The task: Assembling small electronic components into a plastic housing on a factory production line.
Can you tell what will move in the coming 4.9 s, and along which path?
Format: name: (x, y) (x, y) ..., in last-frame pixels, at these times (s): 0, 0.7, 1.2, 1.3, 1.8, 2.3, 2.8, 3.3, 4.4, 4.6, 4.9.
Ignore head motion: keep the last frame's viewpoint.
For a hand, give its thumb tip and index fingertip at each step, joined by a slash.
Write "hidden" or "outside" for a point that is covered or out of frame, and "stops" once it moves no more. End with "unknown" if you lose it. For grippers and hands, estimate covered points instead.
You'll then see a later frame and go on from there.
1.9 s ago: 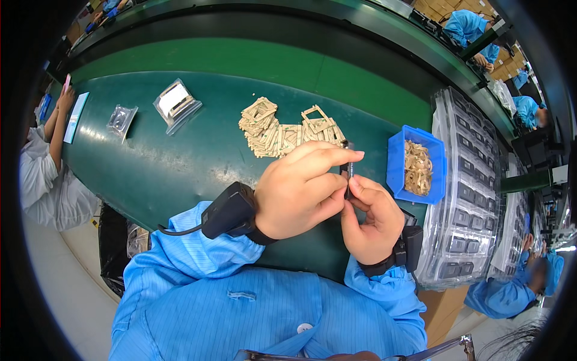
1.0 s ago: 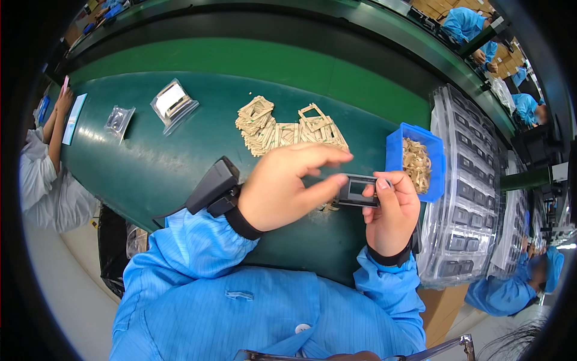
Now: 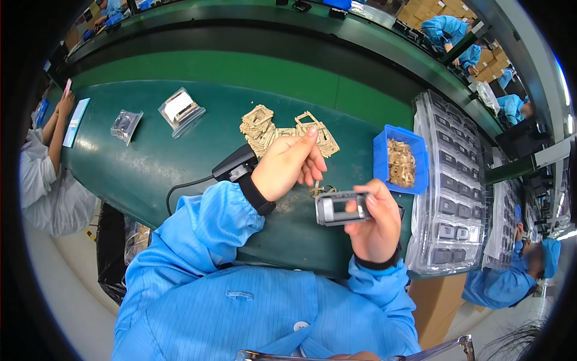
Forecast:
black plastic housing: (343, 208) (364, 233) (489, 234) (483, 234) hidden hidden hidden hidden hidden hidden hidden
black plastic housing: (393, 209) (393, 209) (393, 209) (393, 209) (393, 209) (375, 212) (341, 170) (347, 170) (356, 176) (349, 181) (343, 186)
left hand: (314, 129)/(321, 171) (322, 140)/(327, 175) (321, 149)/(322, 180) (325, 150)/(325, 182) (330, 158)/(329, 186) (336, 167)/(334, 190) (329, 160)/(336, 152) (327, 162)/(328, 152) (324, 176)/(334, 158) (339, 183)/(348, 168) (340, 186)/(346, 178)
right hand: (370, 196)/(360, 190) (374, 231)/(377, 226) (491, 235)/(496, 235) (489, 234)/(494, 236) (414, 231)/(422, 219) (383, 222)/(380, 206) (351, 167)/(351, 152) (350, 184)/(354, 175) (372, 177)/(365, 171) (363, 185)/(356, 180) (367, 185)/(356, 181)

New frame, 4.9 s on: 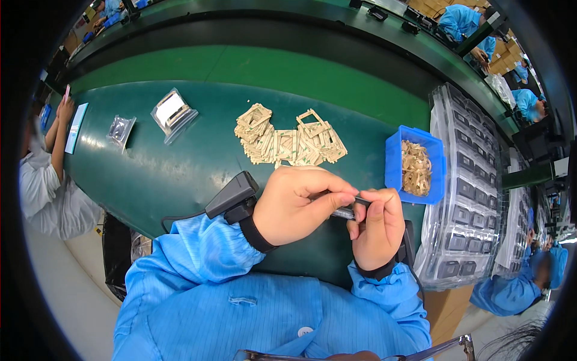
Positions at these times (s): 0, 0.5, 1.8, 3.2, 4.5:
black plastic housing: (347, 206) (357, 198) (349, 188) (344, 180) (351, 207)
left hand: (345, 201)/(351, 191) (340, 193)/(329, 191) (341, 190)/(345, 181) (328, 183)/(328, 177) (342, 195)/(350, 185)
right hand: (376, 200)/(363, 195) (347, 202)/(350, 186) (349, 206)/(358, 169) (351, 207)/(361, 173) (370, 204)/(366, 192)

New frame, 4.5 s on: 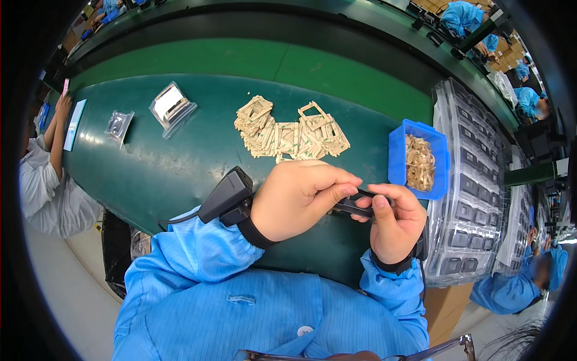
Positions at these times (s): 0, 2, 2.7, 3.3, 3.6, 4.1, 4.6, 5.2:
black plastic housing: (355, 202) (491, 260) hidden hidden hidden hidden hidden hidden
bunch of tan backing paper scraps: hidden (338, 205) (325, 198) (411, 149) hidden hidden hidden hidden
left hand: (346, 190)/(354, 180) (323, 176)/(335, 171) (313, 145)/(317, 136) (319, 147)/(323, 140) (330, 161)/(335, 161) (335, 209)/(335, 204) (404, 182)/(410, 180) (324, 134)/(328, 126)
right hand: (374, 199)/(370, 187) (500, 259)/(502, 263) (301, 220)/(346, 181) (411, 142)/(414, 153) (443, 132)/(436, 136) (447, 126)/(436, 142) (434, 142)/(437, 138) (471, 169)/(451, 149)

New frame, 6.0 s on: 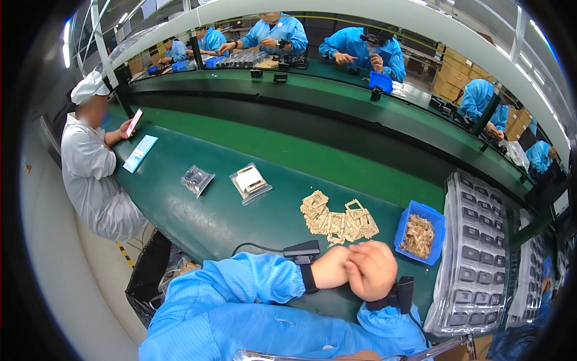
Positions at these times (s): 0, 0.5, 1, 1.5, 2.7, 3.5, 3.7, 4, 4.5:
paper-backed rectangular adhesive gasket: (354, 208) (354, 208) (354, 208) (354, 208) (354, 208) (354, 208) (353, 201) (369, 213) (405, 239)
left hand: (358, 269)/(367, 264) (362, 263)/(379, 244) (366, 257)/(373, 228) (359, 248)/(368, 226) (330, 252)/(326, 242) (354, 218)/(351, 201) (351, 204)/(348, 194) (351, 202)/(349, 199) (399, 229)/(402, 225)
right hand: (347, 262)/(354, 254) (361, 256)/(360, 239) (359, 264)/(353, 253) (379, 254)/(379, 251) (374, 249)/(385, 256) (432, 236)/(431, 230) (422, 231)/(427, 235) (399, 232)/(405, 232) (405, 230)/(398, 230)

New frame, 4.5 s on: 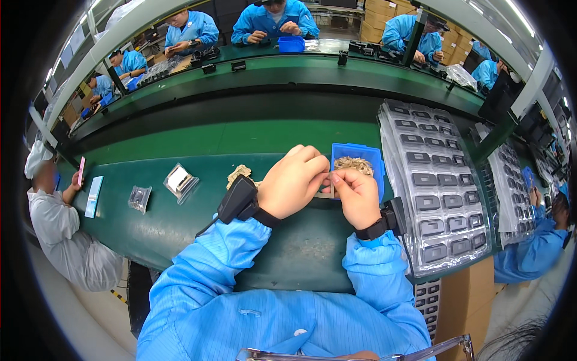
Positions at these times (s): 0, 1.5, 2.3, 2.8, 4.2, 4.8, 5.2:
paper-backed rectangular adhesive gasket: (332, 185) (354, 161) (348, 163) (354, 158) (296, 238) (294, 245) (301, 248)
left hand: (321, 176)/(322, 172) (342, 175)/(344, 168) (332, 172)/(334, 166) (338, 167)/(338, 151) (300, 240)/(304, 233) (295, 244)/(301, 234) (300, 250)/(306, 241)
right hand: (332, 175)/(325, 178) (357, 171)/(362, 153) (347, 171)/(346, 168) (370, 163)/(370, 159) (400, 142)/(395, 135) (317, 257)/(320, 233) (317, 266)/(318, 249)

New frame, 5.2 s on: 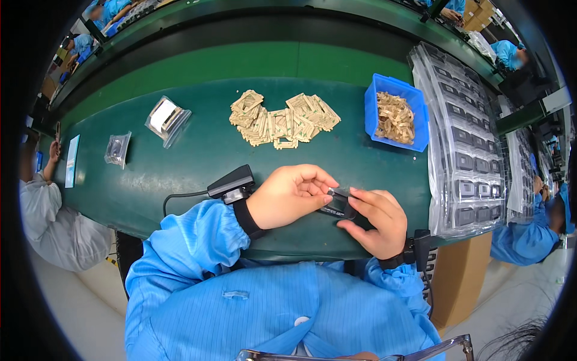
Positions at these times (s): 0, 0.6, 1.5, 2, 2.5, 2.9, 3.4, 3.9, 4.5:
black plastic housing: (338, 205) (336, 203) (336, 203) (336, 203) (336, 204) (343, 200) (339, 204) (345, 194) (405, 142)
paper-backed rectangular adhesive gasket: (339, 201) (340, 203) (338, 203) (337, 202) (338, 203) (345, 195) (341, 200) (347, 191) (407, 139)
left hand: (328, 200)/(336, 189) (325, 216)/(336, 185) (320, 218)/(330, 197) (318, 216)/(326, 195) (318, 219)/(326, 202) (332, 230)/(338, 215) (342, 186)/(343, 179) (336, 190)/(346, 180) (407, 136)/(414, 121)
right hand: (346, 220)/(353, 200) (352, 215)/(357, 206) (352, 216)/(355, 203) (351, 217)/(354, 203) (350, 217)/(354, 200) (359, 204)/(362, 184) (354, 194)/(358, 184) (350, 197)/(357, 187) (420, 146)/(421, 137)

